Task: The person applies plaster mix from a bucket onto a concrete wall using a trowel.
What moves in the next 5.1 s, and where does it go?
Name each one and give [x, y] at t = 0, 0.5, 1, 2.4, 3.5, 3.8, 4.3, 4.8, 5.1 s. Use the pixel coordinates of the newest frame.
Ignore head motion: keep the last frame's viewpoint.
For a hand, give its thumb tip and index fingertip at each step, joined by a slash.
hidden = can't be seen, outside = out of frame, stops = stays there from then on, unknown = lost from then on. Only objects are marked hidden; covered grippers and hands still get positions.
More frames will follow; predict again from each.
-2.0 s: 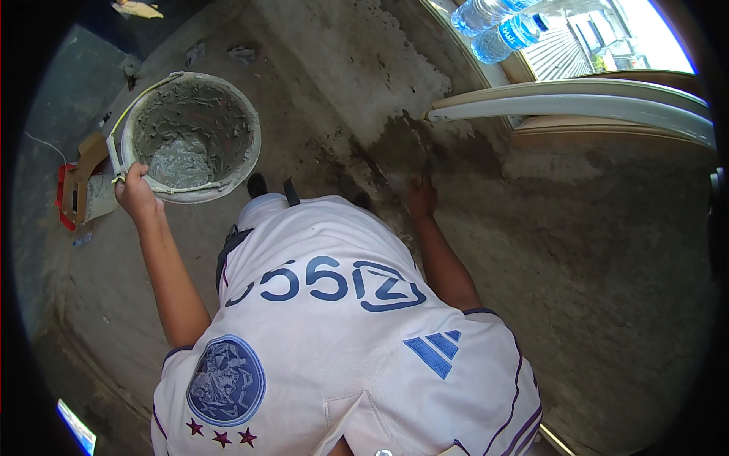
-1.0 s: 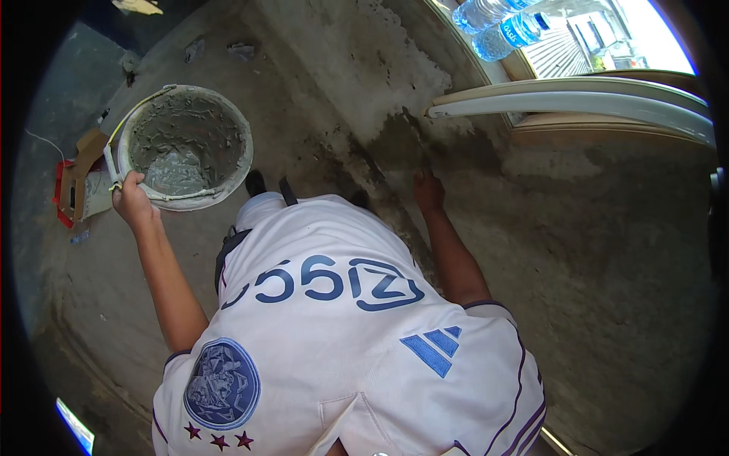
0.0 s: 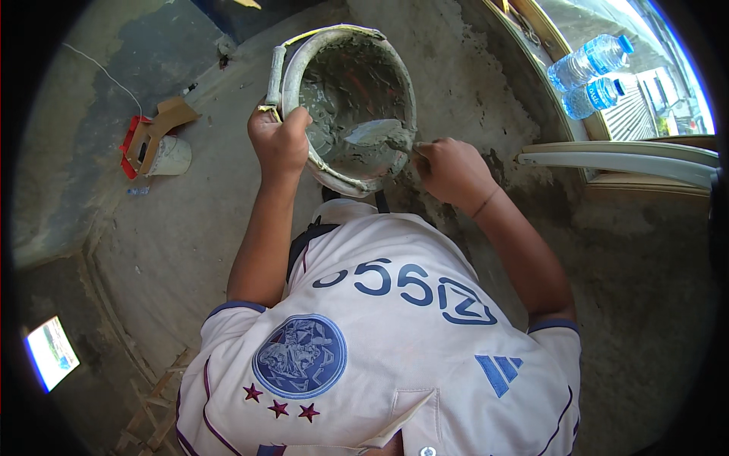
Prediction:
white bucket of plaster mix: [349, 111] [351, 116] [364, 121] [355, 119] [317, 128] stops
metal hand trowel: [380, 135] [373, 130] [375, 105] [444, 170] [496, 200] [503, 201] [500, 202] [514, 198] [507, 205]
left hand: [300, 112]/[296, 113] [298, 117]/[296, 114] [305, 117]/[306, 112] [290, 120]/[286, 106] [255, 132]/[248, 126] stops
right hand: [427, 165]/[428, 163] [411, 157]/[413, 157] [414, 131]/[414, 122] [465, 210]/[471, 197] [486, 223]/[488, 228] [492, 227]/[494, 231] [493, 225]/[495, 228] [505, 220]/[509, 221] [501, 228]/[504, 230]

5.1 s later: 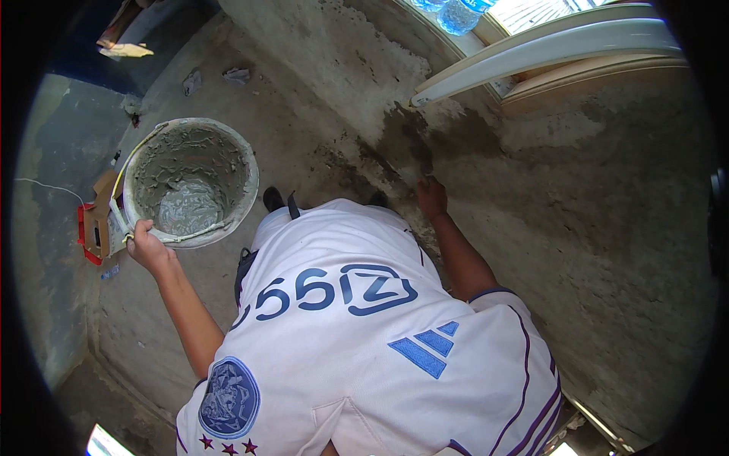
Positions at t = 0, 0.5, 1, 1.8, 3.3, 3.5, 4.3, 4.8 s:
metal hand trowel: [419, 152] [415, 143] [418, 138] [420, 129] [417, 129] [421, 121] [422, 120] [412, 134]
right hand: [419, 179]/[425, 178] [418, 170]/[426, 169] [421, 166]/[428, 166] [422, 158]/[429, 160] [416, 157]/[425, 158] [417, 149]/[426, 152] [418, 148]/[428, 150] [412, 156]/[421, 159]

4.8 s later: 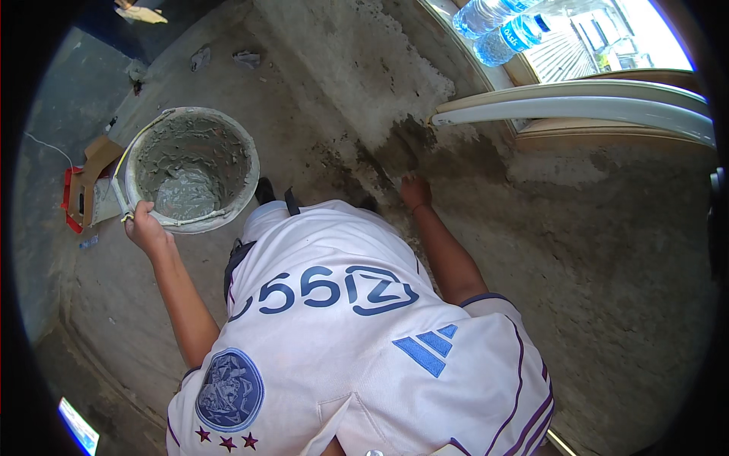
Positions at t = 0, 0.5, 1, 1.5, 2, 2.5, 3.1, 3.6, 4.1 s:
metal hand trowel: [407, 154] [420, 148] [423, 143] [419, 138] [411, 147] [419, 152] [420, 144] [418, 152] [409, 156]
right hand: [404, 175]/[411, 179] [410, 176]/[415, 180] [412, 172]/[418, 174] [411, 161]/[417, 164] [409, 171]/[415, 176] [414, 182]/[422, 183] [416, 173]/[422, 176] [410, 179]/[417, 179] [408, 177]/[417, 179]

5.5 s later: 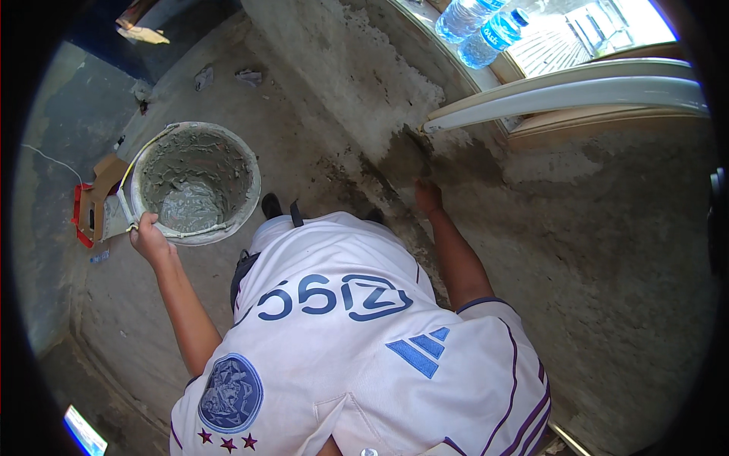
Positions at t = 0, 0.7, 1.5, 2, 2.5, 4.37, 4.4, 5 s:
metal hand trowel: [419, 150] [415, 154] [414, 156] [418, 146] [411, 166] [419, 195] [419, 196] [421, 183]
left hand: [150, 213]/[146, 208] [150, 217]/[146, 213] [153, 211]/[150, 205] [152, 213]/[148, 207] [150, 219]/[145, 214] [148, 208]/[147, 198] stops
right hand: [416, 184]/[419, 182] [411, 178]/[418, 181] [410, 182]/[418, 181] [414, 175]/[422, 176] [408, 194]/[411, 191] [409, 222]/[418, 217] [410, 224]/[419, 218] [414, 210]/[423, 207]

